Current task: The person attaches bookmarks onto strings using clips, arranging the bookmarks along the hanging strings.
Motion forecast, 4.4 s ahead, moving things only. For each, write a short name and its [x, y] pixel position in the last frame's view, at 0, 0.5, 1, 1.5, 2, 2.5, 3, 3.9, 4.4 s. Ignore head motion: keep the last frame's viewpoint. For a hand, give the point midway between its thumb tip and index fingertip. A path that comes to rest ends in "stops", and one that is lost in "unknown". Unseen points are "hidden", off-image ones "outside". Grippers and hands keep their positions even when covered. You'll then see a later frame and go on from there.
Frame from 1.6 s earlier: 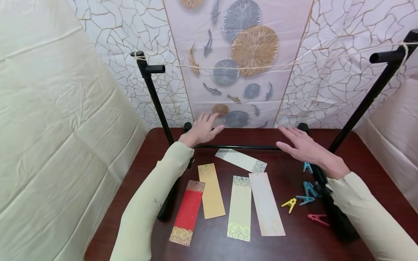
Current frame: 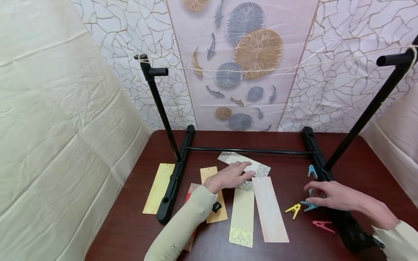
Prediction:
pale pink bookmark: [270, 209] [270, 209] [271, 209] [273, 210] [274, 210] [274, 209] [276, 199] [282, 171] [290, 155]
red clothespin: [323, 226] [323, 226] [318, 224] [318, 222] [307, 212] [302, 206] [301, 188] [322, 157] [334, 134]
left hand: [257, 167] [264, 175] [262, 183] [260, 184] [259, 183] [261, 178] [265, 170] [280, 147] [293, 133]
right hand: [308, 194] [311, 209] [320, 222] [322, 224] [310, 214] [306, 204] [307, 189] [331, 154] [344, 133]

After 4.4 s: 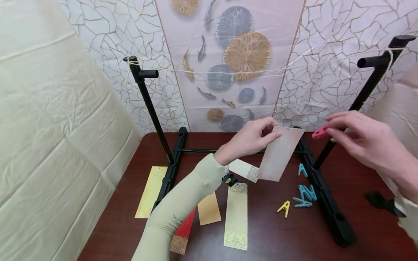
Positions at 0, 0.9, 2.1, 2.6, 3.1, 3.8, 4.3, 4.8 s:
pale pink bookmark: [280, 154] [301, 123] [330, 102] [329, 100] [325, 104] [326, 108] [324, 109] [326, 105]
red clothespin: [320, 133] [341, 73] [352, 48] [349, 52] [347, 49] [340, 61] [339, 67] [339, 63]
left hand: [282, 133] [304, 93] [327, 70] [329, 68] [326, 70] [325, 73] [327, 74] [325, 77]
right hand: [330, 131] [351, 66] [354, 28] [350, 34] [350, 28] [343, 44] [339, 51] [346, 51]

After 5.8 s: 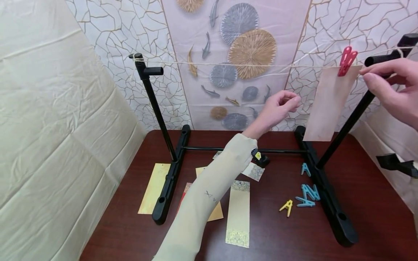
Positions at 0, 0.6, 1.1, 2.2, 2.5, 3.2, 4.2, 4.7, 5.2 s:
yellow clothespin: [287, 207] [287, 207] [287, 207] [287, 207] [287, 207] [287, 207] [283, 212] [279, 212] [276, 209]
left hand: [302, 99] [279, 110] [261, 120] [232, 145] [235, 152] [245, 177] [242, 183] [241, 186] [240, 187]
right hand: [366, 74] [355, 108] [345, 134] [307, 175] [301, 183] [286, 199] [286, 215] [282, 213] [280, 211]

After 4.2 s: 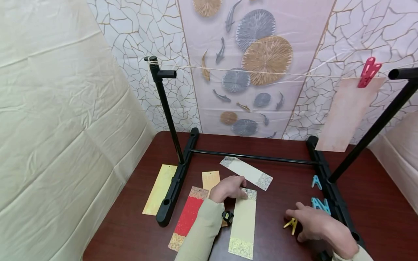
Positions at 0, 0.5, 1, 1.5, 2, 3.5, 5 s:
cream bookmark with patterned ends: [244, 223] [244, 224] [251, 225] [253, 224] [258, 224] [262, 203] [284, 145]
yellow clothespin: [291, 225] [287, 225] [284, 221] [286, 219] [287, 218] [298, 175] [330, 124]
left hand: [250, 191] [248, 194] [247, 194] [247, 195] [245, 192] [262, 170] [289, 118]
right hand: [294, 228] [290, 225] [288, 223] [290, 221] [289, 220] [297, 179] [330, 130]

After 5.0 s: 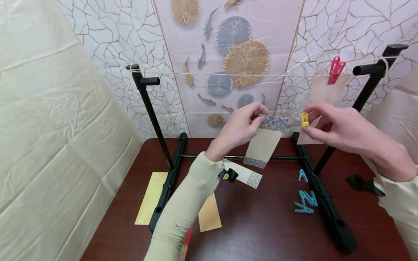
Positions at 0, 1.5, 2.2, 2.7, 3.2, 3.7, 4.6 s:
cream bookmark with patterned ends: [265, 142] [284, 117] [290, 115] stops
yellow clothespin: [305, 120] [307, 67] [310, 70] [303, 77] stops
left hand: [269, 116] [284, 85] [292, 84] [292, 83] [291, 85] [288, 87] [267, 108]
right hand: [306, 125] [311, 70] [314, 68] [306, 76] [305, 78] [307, 79] [313, 131]

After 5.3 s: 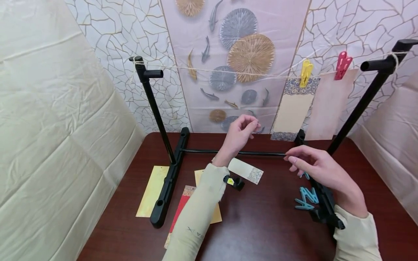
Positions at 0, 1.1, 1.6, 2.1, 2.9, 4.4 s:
white bookmark with patterned ends: [242, 169] [242, 169] [242, 169] [237, 167] [240, 167] [239, 189]
blue clothespin: [306, 175] hidden hidden [302, 174] [301, 175] [295, 176]
left hand: [261, 123] [224, 144] [218, 154] [221, 162] [223, 160] [227, 166]
right hand: [291, 157] [292, 167] [299, 172] [296, 173] stops

